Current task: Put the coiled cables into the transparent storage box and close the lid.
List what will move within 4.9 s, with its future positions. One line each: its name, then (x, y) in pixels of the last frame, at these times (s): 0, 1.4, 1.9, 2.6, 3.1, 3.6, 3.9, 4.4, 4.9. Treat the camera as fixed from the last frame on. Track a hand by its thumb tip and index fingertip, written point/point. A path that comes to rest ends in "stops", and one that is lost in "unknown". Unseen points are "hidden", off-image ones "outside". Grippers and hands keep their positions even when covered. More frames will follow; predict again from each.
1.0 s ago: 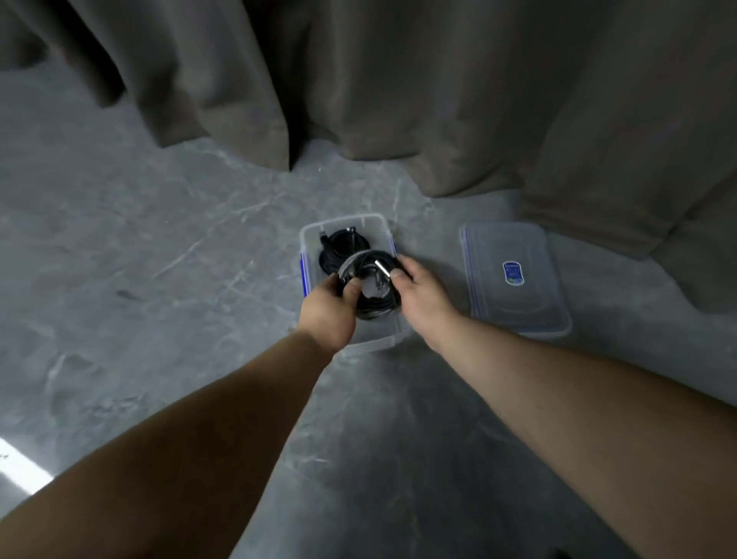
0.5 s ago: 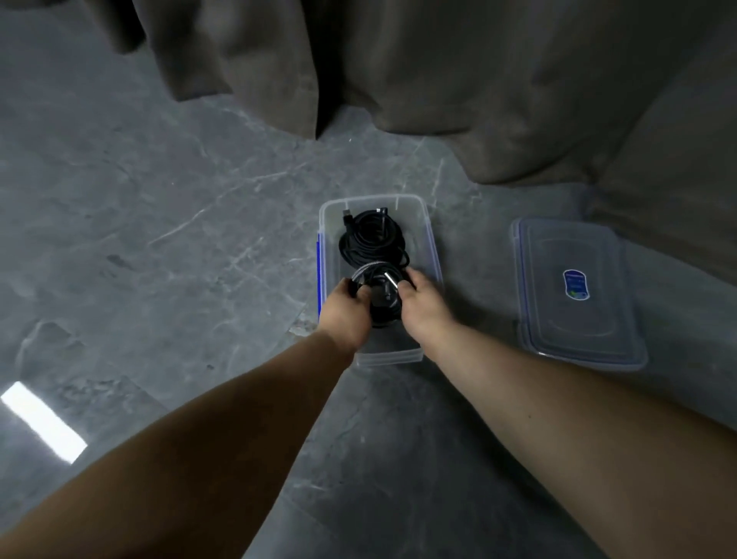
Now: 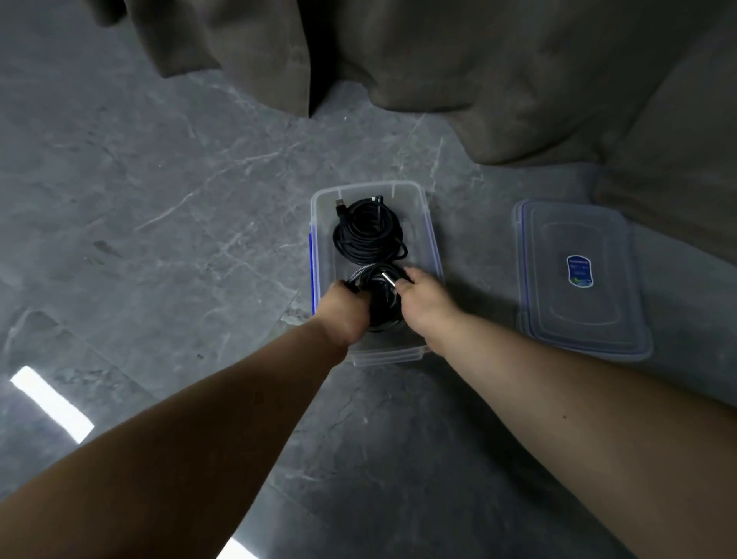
clear plastic lid with blue label: (580, 277) (587, 277) (576, 276) (399, 228) (376, 266) (376, 267) (377, 266) (376, 251) (375, 247)
left hand: (371, 295)/(369, 302) (573, 288)/(530, 248) (601, 285)/(525, 257) (383, 246)/(334, 223) (360, 294)/(313, 271) (359, 306)/(312, 267) (354, 268)/(324, 227) (364, 255)/(344, 211) (404, 269)/(386, 226)
right hand: (398, 278)/(397, 267) (626, 293)/(650, 275) (603, 294)/(640, 285) (427, 261)/(463, 228) (404, 300)/(443, 262) (395, 312)/(433, 260) (394, 257)/(413, 213) (397, 252)/(419, 209) (420, 251)/(467, 227)

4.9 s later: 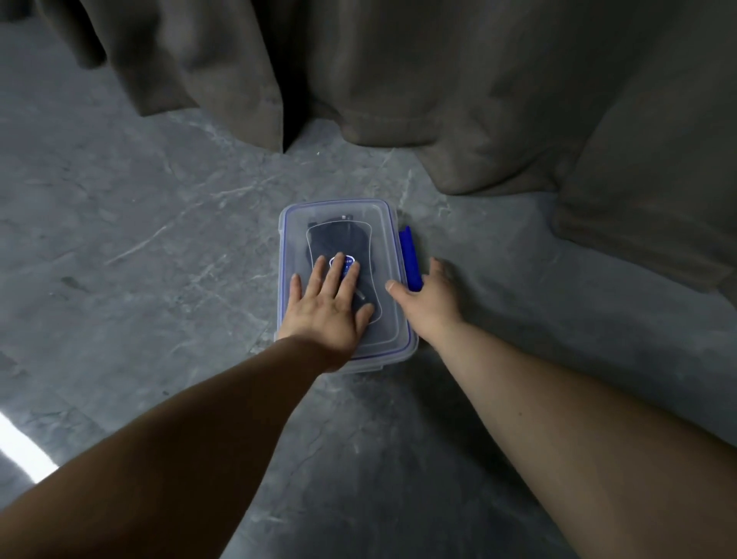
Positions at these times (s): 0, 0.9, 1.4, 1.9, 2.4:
left hand: (370, 298)/(352, 256) (355, 286)/(338, 243) (301, 283)/(270, 280) (290, 273)/(279, 269) (316, 297)/(289, 259)
right hand: (385, 280)/(431, 255) (374, 277)/(404, 235) (336, 298)/(353, 250) (335, 296)/(353, 249) (342, 304)/(360, 254)

